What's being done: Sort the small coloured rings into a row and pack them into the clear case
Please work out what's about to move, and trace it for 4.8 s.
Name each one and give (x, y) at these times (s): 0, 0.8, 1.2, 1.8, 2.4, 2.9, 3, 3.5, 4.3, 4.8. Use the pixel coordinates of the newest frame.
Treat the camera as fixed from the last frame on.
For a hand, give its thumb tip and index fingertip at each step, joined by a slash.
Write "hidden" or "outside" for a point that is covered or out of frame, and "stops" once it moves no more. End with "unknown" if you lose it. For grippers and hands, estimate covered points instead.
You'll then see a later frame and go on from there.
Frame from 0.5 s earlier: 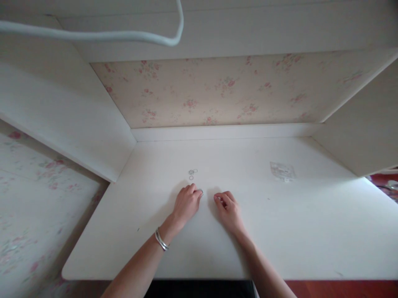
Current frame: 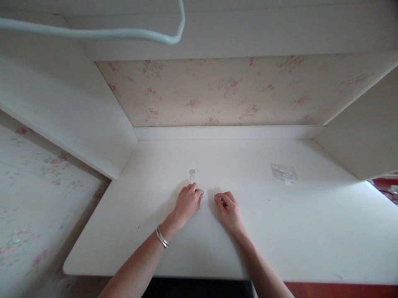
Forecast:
thin green ring: (197, 171) (197, 171) (197, 171) (204, 179) (208, 193) stops
thin green ring: hidden hidden hidden (191, 172) (191, 172) (191, 172) (191, 172) (192, 172) (188, 173) (195, 184)
left hand: (202, 195)/(202, 198) (175, 204)/(177, 206) (174, 204)/(176, 206) (176, 205)/(178, 206) (178, 205)/(179, 207) (181, 203)/(183, 204) (182, 196)/(184, 198) (191, 176)/(192, 175) (186, 175)/(187, 176) (194, 184)/(196, 185)
right hand: (217, 198)/(214, 198) (214, 198)/(212, 199) (207, 185)/(205, 180) (204, 179)/(203, 182) (211, 195)/(207, 194) (219, 203)/(215, 199) (220, 205)/(216, 201) (224, 211)/(221, 207) stops

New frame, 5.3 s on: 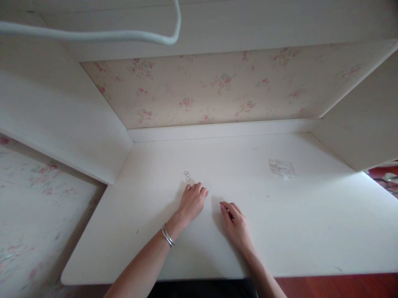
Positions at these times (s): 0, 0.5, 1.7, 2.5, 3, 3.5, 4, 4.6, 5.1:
thin green ring: (188, 175) (188, 175) (201, 178) (204, 192) (205, 192) hidden hidden hidden hidden
thin purple-grey ring: (188, 179) (188, 179) (188, 179) (188, 179) (188, 179) (188, 179) (189, 180) (194, 188) (200, 192)
left hand: (207, 193)/(207, 195) (173, 191)/(175, 192) (173, 195)/(175, 196) (173, 196)/(175, 197) (177, 193)/(179, 195) (189, 183)/(191, 183) (189, 183)/(191, 184) (193, 190)/(196, 191) (199, 195)/(201, 196)
right hand: (224, 208)/(219, 205) (220, 206)/(216, 205) (203, 179)/(203, 180) (208, 193)/(206, 195) (217, 193)/(215, 194) stops

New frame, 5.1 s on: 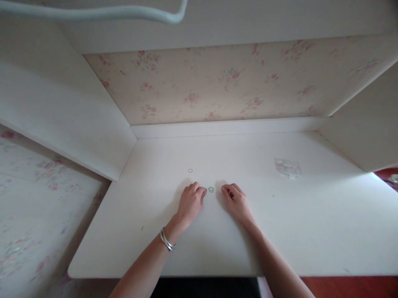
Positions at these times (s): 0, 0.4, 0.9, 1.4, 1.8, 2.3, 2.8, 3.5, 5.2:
thin purple-grey ring: (190, 171) (190, 171) (190, 171) (193, 172) (202, 172) (204, 191) (202, 191) (202, 191) hidden
left hand: (204, 193)/(206, 194) (199, 191)/(201, 192) (183, 195)/(184, 196) (183, 197)/(185, 197) stops
right hand: (224, 189)/(221, 190) (224, 189)/(221, 190) (201, 179)/(198, 179) (193, 172)/(193, 174) (203, 174)/(201, 175) (209, 194)/(205, 193) (207, 195)/(203, 194) (229, 192)/(227, 191) (275, 164)/(282, 158)

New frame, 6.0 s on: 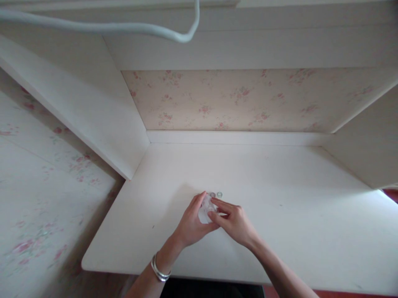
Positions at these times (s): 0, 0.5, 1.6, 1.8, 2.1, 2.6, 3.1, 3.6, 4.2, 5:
clear compartment case: (206, 210) (202, 209) (202, 177) (203, 177) stops
clear case lid: (208, 209) (231, 206) (242, 181) (240, 180) stops
left hand: (219, 224)/(208, 193) (207, 222)/(200, 194) (204, 186)/(200, 171) (204, 187)/(200, 171) (205, 188)/(200, 172) (197, 183)/(198, 180) (200, 198)/(201, 195) stops
right hand: (212, 214)/(209, 200) (235, 196)/(224, 196) (251, 182)/(248, 183) (246, 180)/(245, 179) (245, 182)/(246, 178) (248, 188)/(247, 185) (245, 188)/(244, 187) (243, 187)/(242, 187) stops

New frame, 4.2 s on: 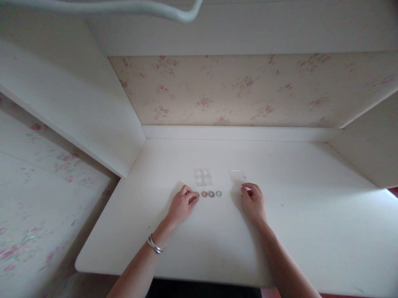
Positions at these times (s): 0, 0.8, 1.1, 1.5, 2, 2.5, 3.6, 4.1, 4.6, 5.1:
thin yellow ring: hidden hidden (196, 193) (195, 192) (196, 193) (196, 192) (200, 174) stops
left hand: (197, 198)/(199, 198) (197, 198)/(199, 198) (197, 198)/(198, 196) (196, 196)/(197, 196) (195, 194)/(199, 193) (194, 192)/(197, 192) (190, 178)/(192, 177) (185, 193)/(190, 191) stops
right hand: (244, 187)/(241, 186) (243, 188)/(241, 187) (243, 188)/(241, 187) (243, 187)/(241, 187) (243, 188)/(241, 187) (243, 188)/(241, 187) (244, 185)/(242, 186) (228, 184)/(223, 181) (215, 183)/(210, 180) (198, 201)/(196, 198)

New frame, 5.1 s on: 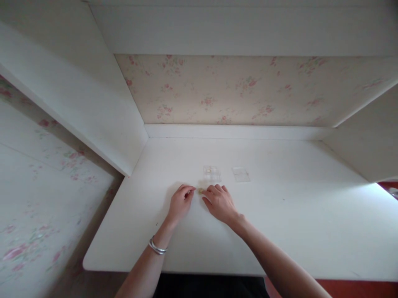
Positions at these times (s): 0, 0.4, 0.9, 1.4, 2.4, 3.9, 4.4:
small bunch of yellow rings: (201, 190) (201, 191) (204, 192) (212, 170) stops
left hand: (192, 191)/(197, 190) (193, 191)/(197, 191) (197, 197)/(202, 192) (200, 198)/(202, 199) (195, 191)/(196, 191) (206, 168)/(204, 166) (205, 198)/(207, 196)
right hand: (205, 197)/(202, 194) (202, 193)/(202, 196) (211, 191)/(209, 190) (212, 169)/(210, 170) (205, 204)/(201, 200) (207, 203)/(206, 204) (211, 202)/(207, 203)

